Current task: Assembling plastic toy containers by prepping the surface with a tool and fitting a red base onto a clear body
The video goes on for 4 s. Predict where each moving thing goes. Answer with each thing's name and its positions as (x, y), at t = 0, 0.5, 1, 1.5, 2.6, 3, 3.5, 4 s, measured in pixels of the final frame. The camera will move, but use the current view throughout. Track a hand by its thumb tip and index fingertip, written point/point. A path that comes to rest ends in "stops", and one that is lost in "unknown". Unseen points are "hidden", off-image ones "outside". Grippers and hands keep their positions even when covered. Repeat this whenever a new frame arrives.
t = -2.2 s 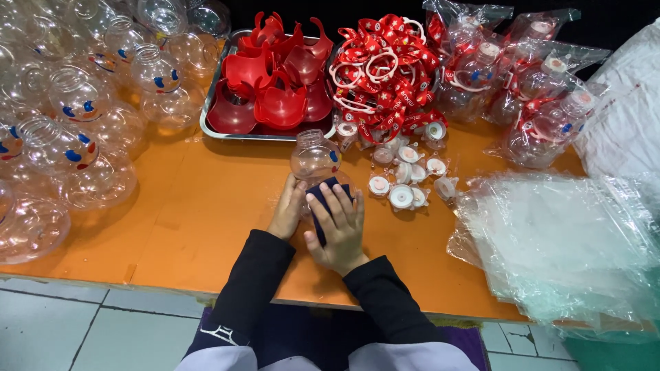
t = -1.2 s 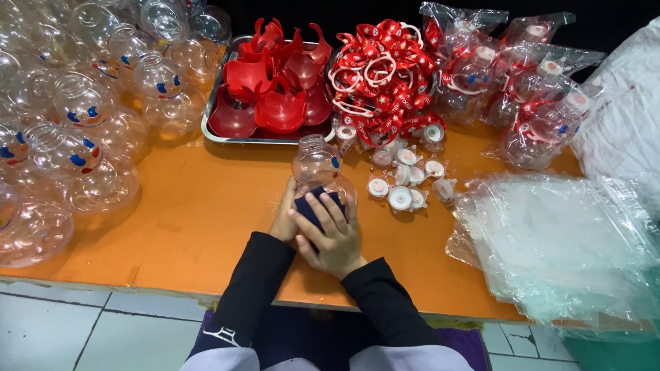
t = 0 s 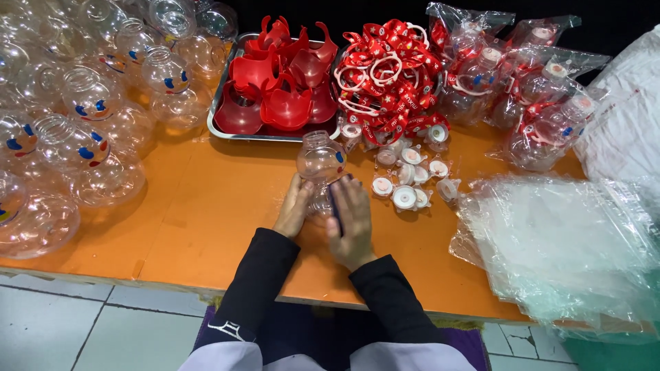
clear snowman-shaped plastic bottle: (323, 176) (324, 178) (323, 178) (315, 174) (323, 194) (316, 186) (326, 198) (322, 189)
dark blue wiping pad: (336, 206) (318, 215) (330, 212) (339, 206) (361, 190) (357, 196) (357, 194) (344, 210)
left hand: (316, 180)/(322, 169) (308, 183)/(313, 168) (312, 185)/(314, 162) (293, 173)/(314, 164) (316, 201)/(325, 182) (302, 189)/(311, 168) (329, 211)/(330, 182) (299, 183)/(318, 174)
right hand: (330, 219)/(334, 185) (307, 234)/(305, 204) (318, 231)/(320, 197) (325, 223)/(335, 189) (376, 210)/(360, 180) (365, 205)/(360, 174) (372, 193)/(351, 178) (335, 228)/(340, 194)

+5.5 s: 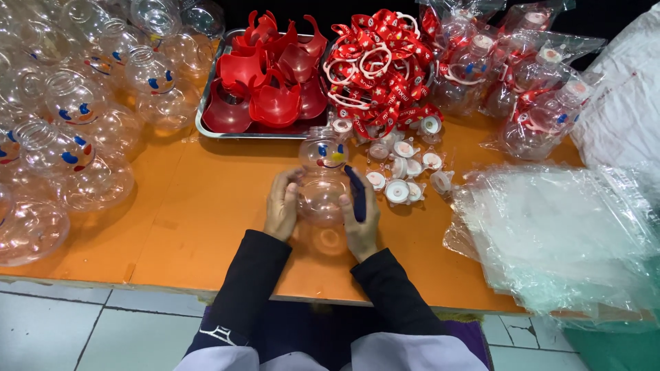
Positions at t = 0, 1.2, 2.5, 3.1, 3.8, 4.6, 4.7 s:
dark blue wiping pad: (357, 193) (339, 207) (338, 205) (328, 211) (338, 209) (363, 190) (359, 190)
left hand: (293, 184)/(303, 169) (301, 182)/(318, 174) (317, 181)/(329, 168) (309, 185)/(324, 173) (305, 172)/(322, 167) (315, 189)/(330, 175) (311, 189)/(328, 175)
right hand: (343, 198)/(353, 172) (320, 219)/(327, 190) (326, 224)/(323, 192) (311, 233)/(304, 205) (328, 231)/(323, 196) (375, 204)/(361, 176) (368, 210)/(358, 177)

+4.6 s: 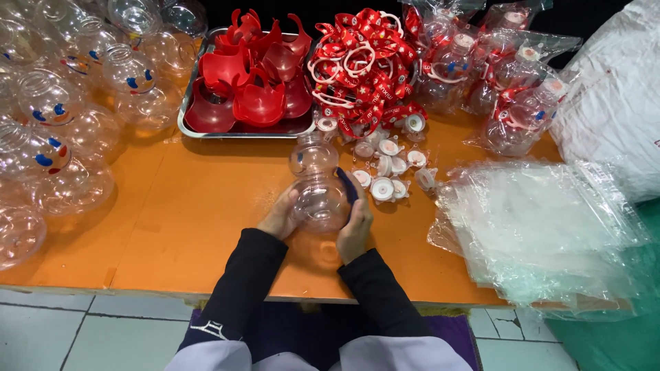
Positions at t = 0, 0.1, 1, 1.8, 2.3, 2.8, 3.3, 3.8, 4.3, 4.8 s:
clear snowman-shaped plastic bottle: (318, 187) (314, 184) (301, 176) (322, 201) (323, 202) (324, 199) (322, 198) (317, 192) (310, 184) (307, 183)
dark blue wiping pad: (348, 188) (343, 188) (336, 198) (340, 162) (323, 149) (318, 148) (345, 203) (331, 176) (322, 179) (297, 164)
left hand: (301, 188)/(316, 173) (297, 188)/(314, 173) (279, 177)/(303, 167) (323, 214)/(331, 189) (324, 215)/(330, 190) (326, 211)/(330, 187) (321, 213)/(329, 188) (315, 208)/(321, 186) (311, 197)/(313, 173) (297, 193)/(307, 172)
right hand: (361, 202)/(346, 174) (353, 207)/(342, 176) (333, 214)/(336, 176) (314, 199)/(307, 163) (321, 154)/(314, 130) (307, 162)/(297, 141) (343, 194)/(340, 178) (294, 177)/(342, 137) (302, 173)/(326, 136) (283, 166)/(278, 128)

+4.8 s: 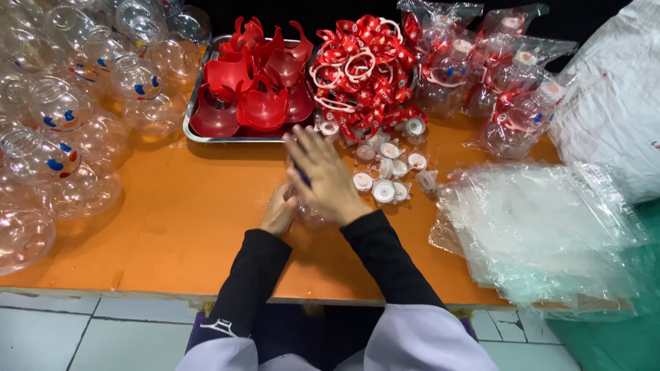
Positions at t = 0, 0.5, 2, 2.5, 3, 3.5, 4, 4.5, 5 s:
clear snowman-shaped plastic bottle: (310, 189) (310, 184) (309, 182) (302, 174) (292, 174) (298, 180) (300, 176) (296, 180) (307, 178)
dark blue wiping pad: (301, 170) (335, 179) (346, 190) (307, 193) (309, 195) (333, 185) (291, 213) (334, 190) (334, 199)
left hand: (300, 199)/(310, 178) (306, 196)/(311, 179) (295, 186)/(306, 171) (291, 182)/(301, 172) (275, 175)/(291, 168) (262, 176)/(294, 172) (274, 183)/(296, 173) (269, 183)/(290, 171) (293, 187)/(298, 169)
right hand: (288, 171)/(283, 135) (335, 173)/(330, 192) (349, 184)/(345, 167) (296, 216)/(292, 194) (296, 217)/(295, 194) (341, 183)/(326, 178) (286, 235)/(274, 215) (331, 195)/(327, 181) (337, 194)/(333, 183)

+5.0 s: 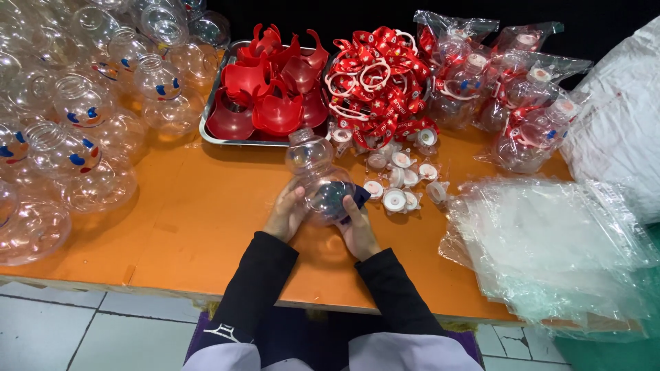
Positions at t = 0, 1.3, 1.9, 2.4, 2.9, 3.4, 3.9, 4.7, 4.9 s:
clear snowman-shaped plastic bottle: (318, 178) (315, 187) (314, 185) (313, 182) (315, 189) (304, 181) (322, 191) (315, 192) (321, 192)
dark blue wiping pad: (343, 200) (348, 200) (351, 198) (341, 204) (354, 196) (348, 194) (357, 195) (348, 203) (349, 212)
left hand: (304, 187)/(309, 169) (314, 195)/(310, 182) (309, 193)/(306, 174) (308, 187)/(310, 173) (305, 192)/(308, 175) (287, 179)/(308, 169) (311, 195)/(316, 181) (300, 189)/(315, 175) (309, 187)/(319, 184)
right hand: (347, 195)/(343, 184) (345, 199)/(340, 176) (350, 197)/(343, 175) (328, 214)/(327, 185) (344, 184)/(342, 176) (351, 185)/(347, 174) (373, 193)/(346, 178) (321, 223)/(340, 180) (338, 212)/(342, 188)

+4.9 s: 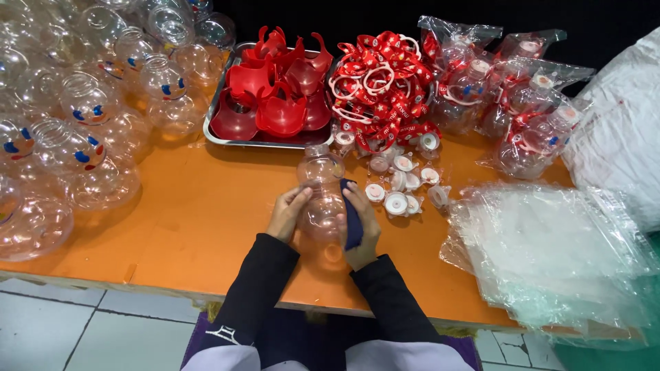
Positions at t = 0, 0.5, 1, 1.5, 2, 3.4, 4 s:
dark blue wiping pad: (351, 214) (371, 181) (320, 166) (310, 180) (330, 183) (318, 185) (317, 181)
left hand: (311, 189)/(322, 186) (330, 208)/(327, 186) (326, 206)/(326, 189) (318, 214)/(321, 199) (316, 194)/(321, 182) (317, 201)/(319, 189) (320, 202)/(320, 195)
right hand: (340, 214)/(345, 190) (363, 170)/(365, 172) (313, 182)/(307, 149) (297, 189)/(291, 165) (332, 189)/(337, 163) (294, 214)/(313, 159) (306, 199)/(300, 167)

